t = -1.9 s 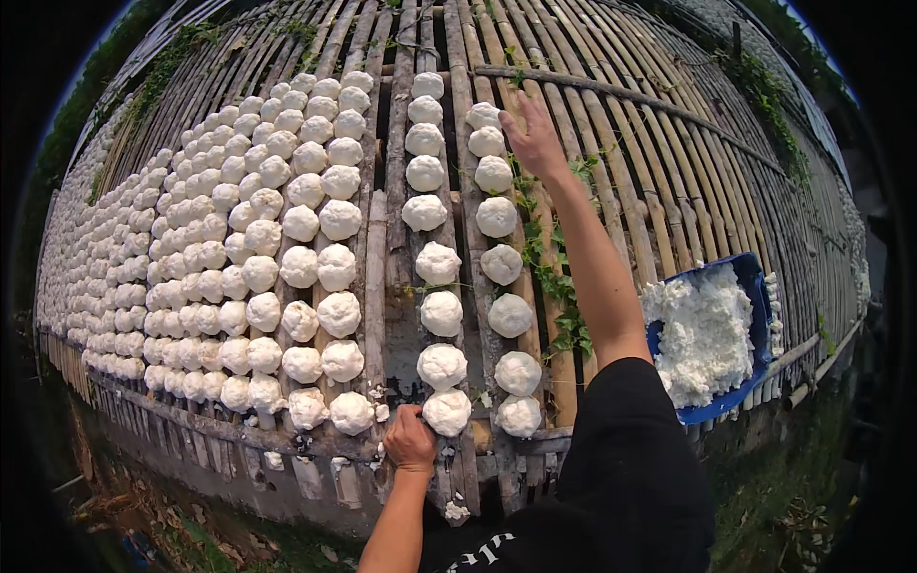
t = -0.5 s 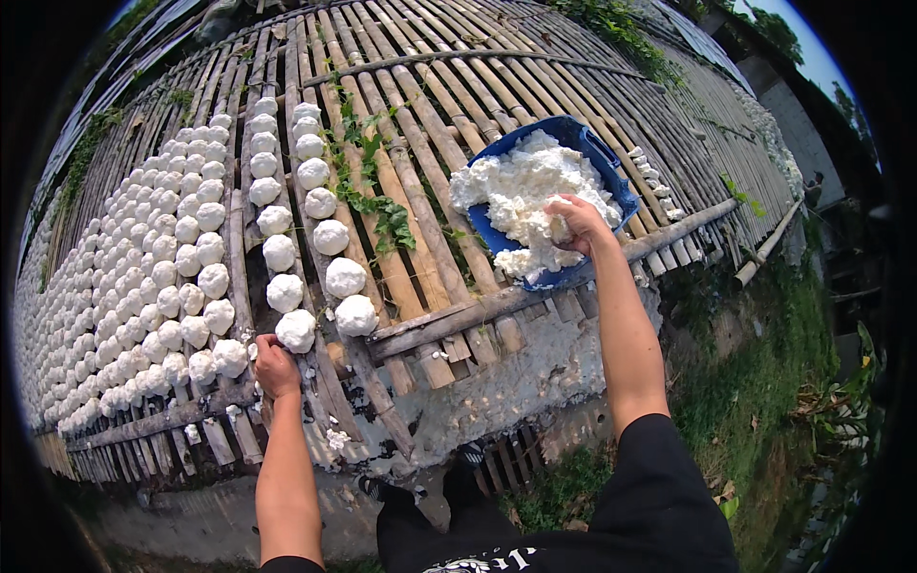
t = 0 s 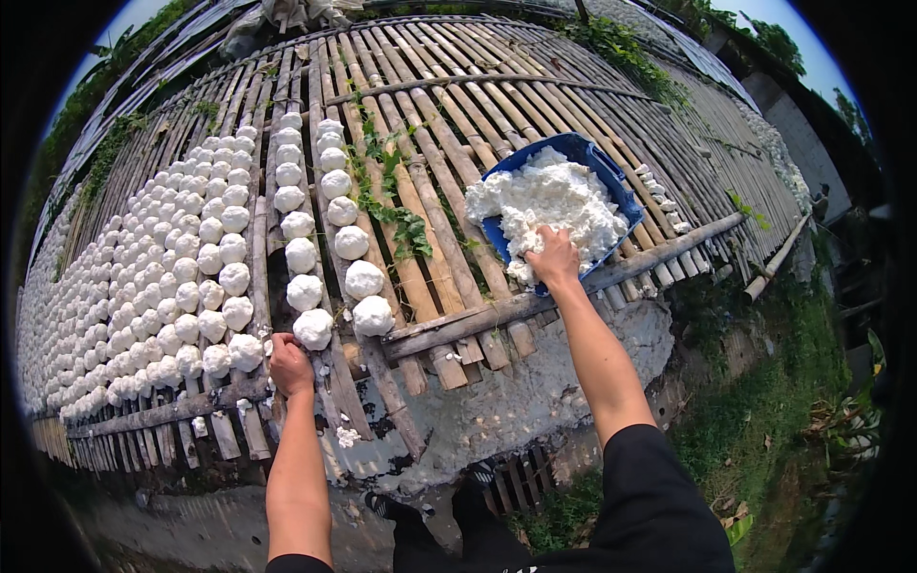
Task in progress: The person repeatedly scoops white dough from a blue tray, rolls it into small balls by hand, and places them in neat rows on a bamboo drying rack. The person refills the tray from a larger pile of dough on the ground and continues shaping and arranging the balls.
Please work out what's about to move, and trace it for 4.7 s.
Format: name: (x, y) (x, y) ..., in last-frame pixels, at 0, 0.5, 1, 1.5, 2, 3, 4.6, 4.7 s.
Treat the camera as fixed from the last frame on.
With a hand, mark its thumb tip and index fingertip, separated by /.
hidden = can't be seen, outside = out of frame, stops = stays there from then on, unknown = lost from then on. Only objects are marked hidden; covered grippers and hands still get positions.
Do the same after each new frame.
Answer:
white dough ball: (539, 245) (537, 253) (567, 225) (482, 440) (473, 510) (480, 505) (447, 513) (444, 518)
left hand: (286, 343)/(287, 338) (286, 344)/(287, 339) (287, 342)/(288, 337) (430, 399)/(498, 397) (444, 462)/(486, 442) (440, 464)/(476, 449) (411, 455)/(453, 444) (407, 459)/(449, 446)
right hand: (524, 256)/(540, 233) (541, 275)/(541, 245) (555, 231)/(561, 217) (494, 460)/(467, 407) (454, 522)/(450, 483) (459, 512)/(468, 469) (422, 521)/(418, 502) (421, 519)/(414, 504)

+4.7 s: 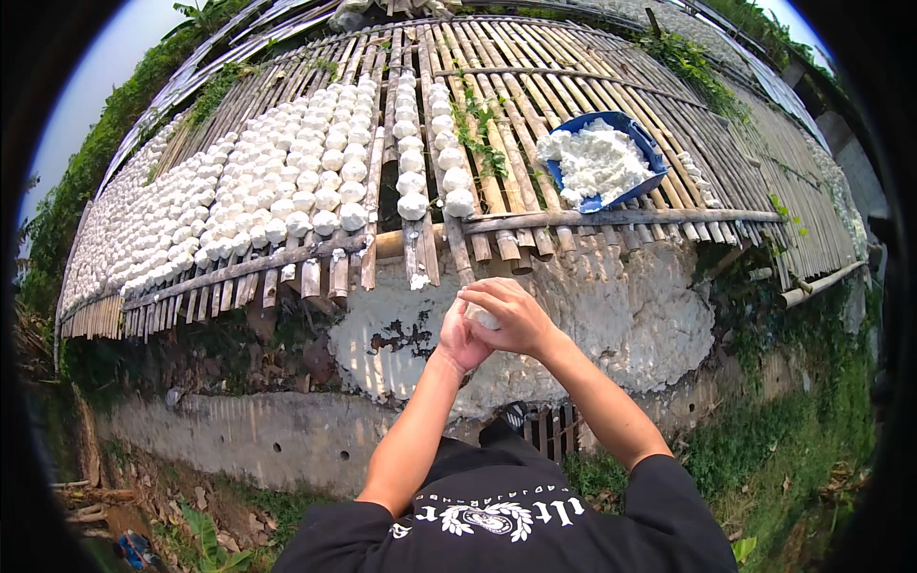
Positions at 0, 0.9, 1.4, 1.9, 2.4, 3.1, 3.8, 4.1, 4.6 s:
white dough ball: (484, 317) (482, 306) (481, 307) (475, 299) (515, 241) (451, 73) (436, 80) stops
left hand: (465, 287)/(498, 284) (466, 285)/(492, 279) (466, 284)/(496, 280) (444, 260)/(495, 273) (389, 225)/(390, 215) (399, 241)/(401, 234) (396, 246)/(397, 241) (385, 240)/(385, 234) (379, 235)/(381, 230)
right hand: (465, 319)/(466, 293) (469, 308)/(472, 288) (465, 312)/(464, 297) (476, 317)/(458, 281) (503, 252)/(508, 225) (441, 78)/(456, 67) (456, 89)/(466, 79) (574, 164)/(587, 156) (577, 198)/(580, 179)

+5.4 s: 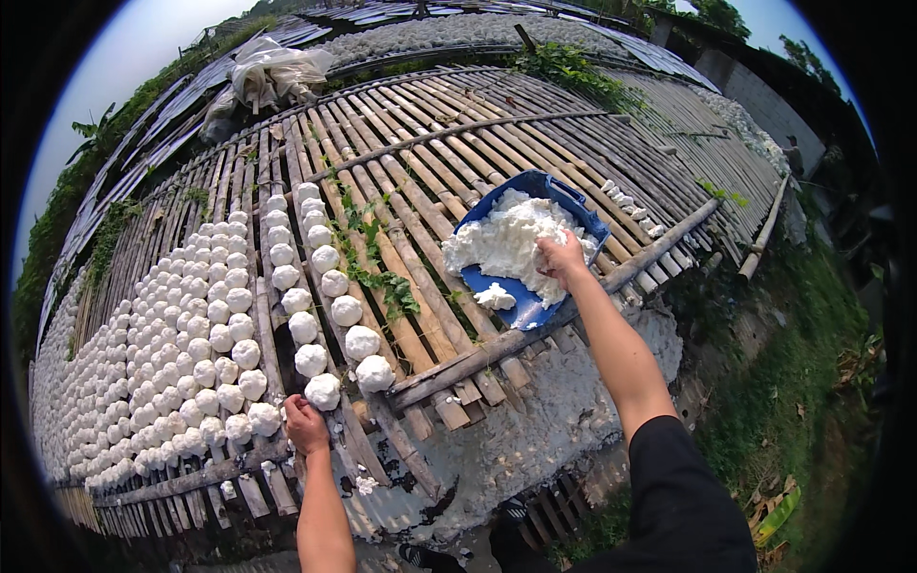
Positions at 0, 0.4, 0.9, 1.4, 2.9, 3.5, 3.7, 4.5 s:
white dough ball: (547, 255) (513, 353) (450, 492) (451, 512) (449, 509) (443, 497) (439, 511) (445, 454)
left hand: (300, 405)/(296, 397) (412, 403)/(459, 391) (436, 478)/(460, 452) (416, 489)/(434, 462) (410, 477)/(465, 458) (401, 476)/(453, 452) (409, 515)/(440, 473) (316, 412)/(310, 399)
right hand: (535, 242)/(555, 230) (513, 376)/(509, 327) (433, 518)/(436, 474) (435, 531)/(438, 509) (431, 527)/(423, 506) (425, 516)/(423, 497) (426, 517)/(421, 502) (434, 469)/(430, 433)

